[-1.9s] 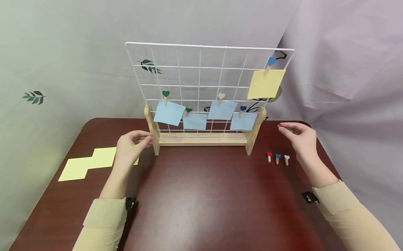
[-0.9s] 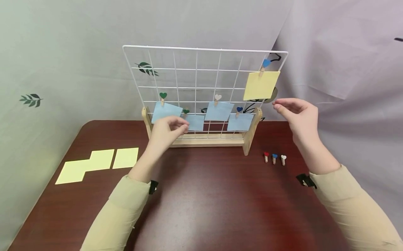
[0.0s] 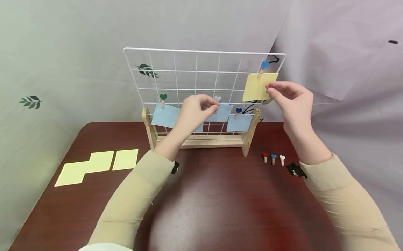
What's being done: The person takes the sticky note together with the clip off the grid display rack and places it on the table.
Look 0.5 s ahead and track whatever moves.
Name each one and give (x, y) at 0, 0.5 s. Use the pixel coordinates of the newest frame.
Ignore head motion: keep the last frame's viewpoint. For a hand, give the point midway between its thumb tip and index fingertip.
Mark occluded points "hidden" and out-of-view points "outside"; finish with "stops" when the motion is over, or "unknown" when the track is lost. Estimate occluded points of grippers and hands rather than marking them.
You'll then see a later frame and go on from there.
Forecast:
left hand: (216, 106) (229, 98)
right hand: (268, 84) (267, 75)

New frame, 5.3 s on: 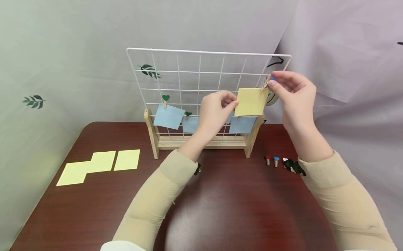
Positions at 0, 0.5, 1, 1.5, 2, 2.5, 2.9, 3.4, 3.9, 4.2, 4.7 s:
yellow sticky note: hidden (247, 110) (239, 117) (232, 124) (224, 130) (217, 136) (207, 143) (198, 148) (189, 151) (180, 153) (168, 157)
blue heart wooden clip: hidden (265, 92) (262, 101) (261, 112) (262, 124) (262, 138) (265, 146) (267, 149) (269, 152) (269, 153) (273, 155)

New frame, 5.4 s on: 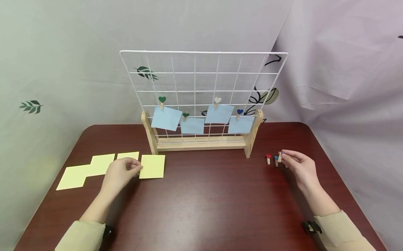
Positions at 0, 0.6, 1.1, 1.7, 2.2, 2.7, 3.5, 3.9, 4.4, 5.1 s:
blue heart wooden clip: (280, 157) (287, 158) (293, 159) (294, 164) (293, 163) (291, 163) stops
left hand: (136, 169) (131, 172) (132, 174) (133, 176) (133, 176) (131, 176) (128, 175) (126, 170) (127, 164) (136, 157)
right hand: (282, 153) (289, 155) (296, 156) (295, 161) (292, 161) (292, 160) (299, 157) (293, 153) (284, 147) (261, 143)

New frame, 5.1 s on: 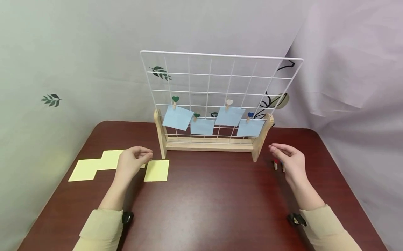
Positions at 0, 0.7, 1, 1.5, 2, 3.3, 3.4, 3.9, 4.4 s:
left hand: (146, 154) (157, 150) (160, 149) (161, 143) (158, 129) (158, 118) (158, 116) (162, 108) (164, 107)
right hand: (270, 147) (254, 145) (246, 142) (232, 137) (216, 131) (191, 121) (188, 119) (178, 107) (173, 100)

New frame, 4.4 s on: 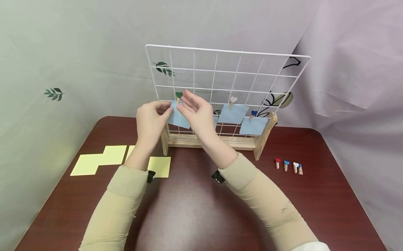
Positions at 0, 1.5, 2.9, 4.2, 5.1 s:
light blue sticky note: (179, 115) (176, 114) (178, 114) (179, 116) (179, 136)
green heart wooden clip: (179, 98) (178, 98) (178, 96) (184, 101) (196, 116)
left hand: (167, 104) (166, 104) (165, 104) (163, 107) (164, 128)
right hand: (177, 96) (173, 91) (176, 89) (183, 97) (196, 112)

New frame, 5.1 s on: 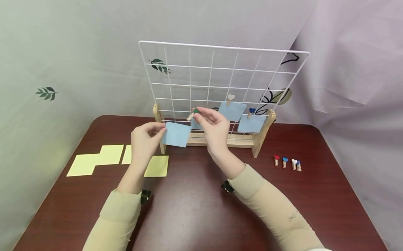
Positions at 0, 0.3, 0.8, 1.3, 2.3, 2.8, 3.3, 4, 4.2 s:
light blue sticky note: (176, 135) (175, 141) (176, 151) (163, 159) (140, 169) (125, 176) (116, 181) (101, 185) (97, 186)
green heart wooden clip: (193, 114) (198, 119) (207, 130) (218, 138) (237, 149) (248, 155) (258, 159) (267, 167) (270, 169)
left hand: (160, 127) (160, 133) (161, 145) (148, 153) (123, 165) (107, 173) (97, 177) (81, 182) (78, 184)
right hand: (192, 111) (198, 117) (207, 128) (218, 136) (238, 147) (249, 153) (258, 158) (267, 166) (271, 168)

